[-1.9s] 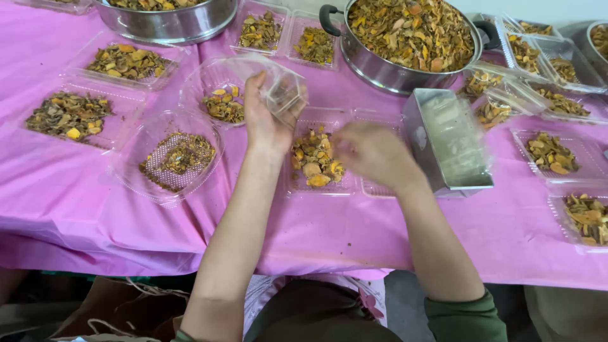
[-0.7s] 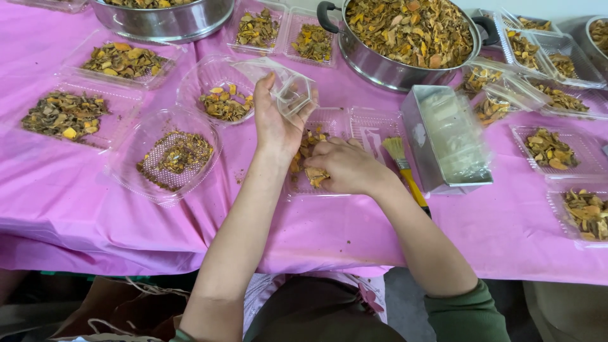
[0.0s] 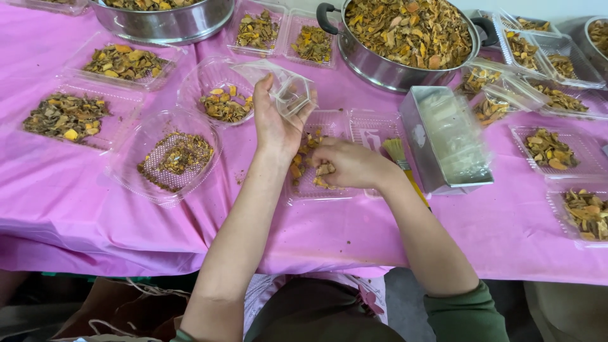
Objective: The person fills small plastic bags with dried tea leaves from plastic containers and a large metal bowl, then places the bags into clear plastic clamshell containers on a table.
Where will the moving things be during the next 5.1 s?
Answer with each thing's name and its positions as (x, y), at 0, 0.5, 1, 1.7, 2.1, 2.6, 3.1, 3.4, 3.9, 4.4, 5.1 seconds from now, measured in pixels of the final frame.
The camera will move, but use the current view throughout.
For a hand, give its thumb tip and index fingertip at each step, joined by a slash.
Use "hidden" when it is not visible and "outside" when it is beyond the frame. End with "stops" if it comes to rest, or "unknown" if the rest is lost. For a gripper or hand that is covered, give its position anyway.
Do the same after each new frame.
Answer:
small clear plastic zip bag: (282, 87) (296, 96) (307, 103) (342, 113) (318, 162) (306, 132) (302, 131) (312, 134) (312, 125) (293, 110) (296, 124)
bunch of dried yellow-brown tea pieces: (312, 161) (312, 161) (312, 161) (312, 161) (312, 161) (315, 171) (337, 123) (336, 118) (316, 122) hidden hidden
left hand: (266, 72)/(290, 81) (283, 78)/(278, 88) (289, 91)/(320, 103) (325, 136)/(316, 58) (329, 162)/(373, 137) (323, 162)/(298, 95) (307, 164)/(291, 99) (311, 158)/(304, 103) (320, 155)/(298, 96) (313, 134)/(279, 77) (293, 153)/(285, 96)
right hand: (326, 183)/(318, 168) (337, 121)/(337, 108) (325, 108)/(317, 98) (370, 105)/(370, 108) (368, 141)/(349, 138) (316, 190)/(323, 168) (334, 141)/(327, 121) (329, 129)/(331, 110) (322, 112)/(324, 94) (351, 124)/(334, 104) (322, 190)/(308, 179)

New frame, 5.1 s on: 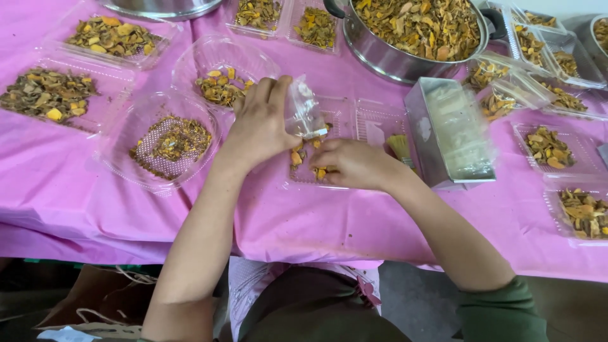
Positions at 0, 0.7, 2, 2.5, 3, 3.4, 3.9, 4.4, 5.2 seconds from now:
small clear plastic zip bag: (300, 112) (314, 121) (248, 110) (274, 119) (300, 111) (311, 119) (315, 125) (310, 119) (313, 115)
bunch of dried yellow-brown tea pieces: hidden hidden (255, 130) (269, 137) hidden hidden hidden hidden (304, 115)
left hand: (296, 142)/(289, 82) (308, 142)/(306, 91) (252, 116)/(277, 76) (295, 129)/(303, 82) (298, 146)/(287, 72) (300, 145)/(300, 82) (309, 155)/(304, 93) (312, 149)/(291, 93) (318, 145)/(298, 83)
right hand: (324, 181)/(310, 169) (331, 115)/(334, 95) (333, 189)/(300, 141) (310, 176)/(288, 139) (333, 134)/(321, 124) (334, 115)/(332, 100) (328, 109)/(319, 96) (328, 117)/(310, 95) (328, 106)/(318, 79)

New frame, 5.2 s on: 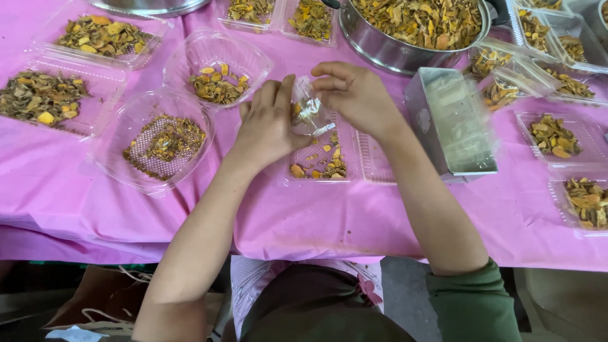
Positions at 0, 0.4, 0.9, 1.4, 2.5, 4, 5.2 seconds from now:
small clear plastic zip bag: (308, 110) (256, 89) (275, 99) (303, 119) (316, 124) (272, 130) (308, 111)
bunch of dried yellow-brown tea pieces: (297, 111) (285, 111) (268, 110) hidden hidden (258, 152) (302, 121)
left hand: (314, 141)/(291, 77) (286, 118)/(249, 36) (303, 129)/(268, 55) (290, 141)/(295, 83) (324, 154)/(307, 99) (303, 132)/(290, 109) (318, 145)/(299, 81)
right hand: (322, 100)/(311, 73) (338, 148)/(316, 130) (330, 169)/(308, 170) (339, 109)/(340, 91) (334, 119)/(327, 99) (328, 186)/(302, 163) (328, 108)/(311, 75)

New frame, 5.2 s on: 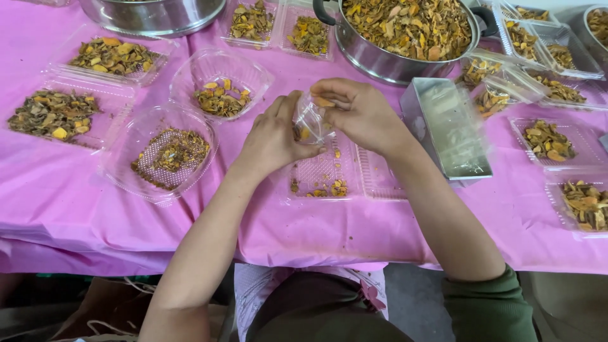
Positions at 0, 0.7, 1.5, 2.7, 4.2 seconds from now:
small clear plastic zip bag: (308, 122) (277, 140) (276, 133) (280, 139) (283, 140)
bunch of dried yellow-brown tea pieces: (303, 131) (260, 166) (263, 158) (270, 160) (273, 159)
left hand: (318, 154)/(299, 94) (301, 152)/(295, 119) (305, 135)/(288, 119) (310, 134)/(295, 131) (316, 137)/(300, 139)
right hand: (327, 118)/(310, 88) (316, 145)/(309, 129) (286, 183)/(286, 152) (308, 204)/(302, 187) (318, 195)/(325, 182)

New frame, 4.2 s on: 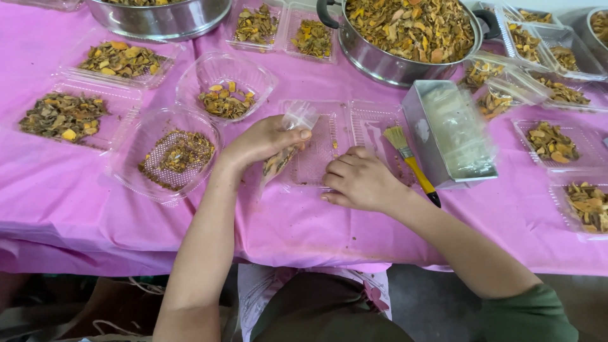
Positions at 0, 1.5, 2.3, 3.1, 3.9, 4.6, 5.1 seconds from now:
small clear plastic zip bag: (287, 141) (306, 119) (282, 139) (291, 154) (305, 123) (291, 116) (292, 115)
bunch of dried yellow-brown tea pieces: (277, 160) (293, 127) (269, 165) (270, 177) (296, 130) (284, 120) (286, 121)
left hand: (320, 138)/(304, 140) (314, 149)/(299, 91) (308, 151)/(297, 108) (322, 170)/(312, 137) (321, 155)/(299, 95) (319, 146)/(288, 85) (315, 142)/(286, 80)
right hand: (321, 195)/(328, 183) (328, 110)/(322, 86) (339, 167)/(335, 157) (344, 172)/(344, 165) (322, 111)/(317, 101) (340, 186)/(336, 176) (327, 187)/(323, 183)

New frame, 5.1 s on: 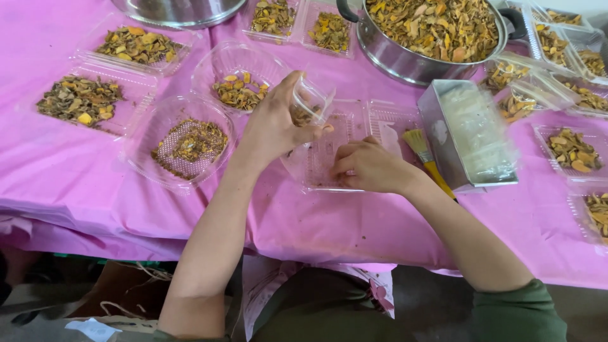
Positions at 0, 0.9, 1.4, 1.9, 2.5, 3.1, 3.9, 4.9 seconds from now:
small clear plastic zip bag: (308, 108) (314, 111) (305, 102) (307, 105) (318, 116) (315, 114) (318, 116) (573, 88)
bunch of dried yellow-brown tea pieces: (301, 115) (306, 117) (297, 109) (299, 114) (311, 123) (307, 121) (310, 123) (590, 138)
left hand: (330, 137)/(304, 73) (329, 142)/(308, 84) (327, 127)/(295, 65) (321, 137)/(297, 74) (328, 147)/(311, 85) (328, 144)/(307, 81) (327, 145)/(309, 83) (316, 97)/(273, 39)
right hand: (339, 184)/(334, 179) (357, 106)/(348, 97) (354, 175)/(343, 169) (342, 187)/(342, 184) (341, 104)/(330, 106) (347, 182)/(356, 181) (352, 101)/(346, 98) (556, 52)/(547, 56)

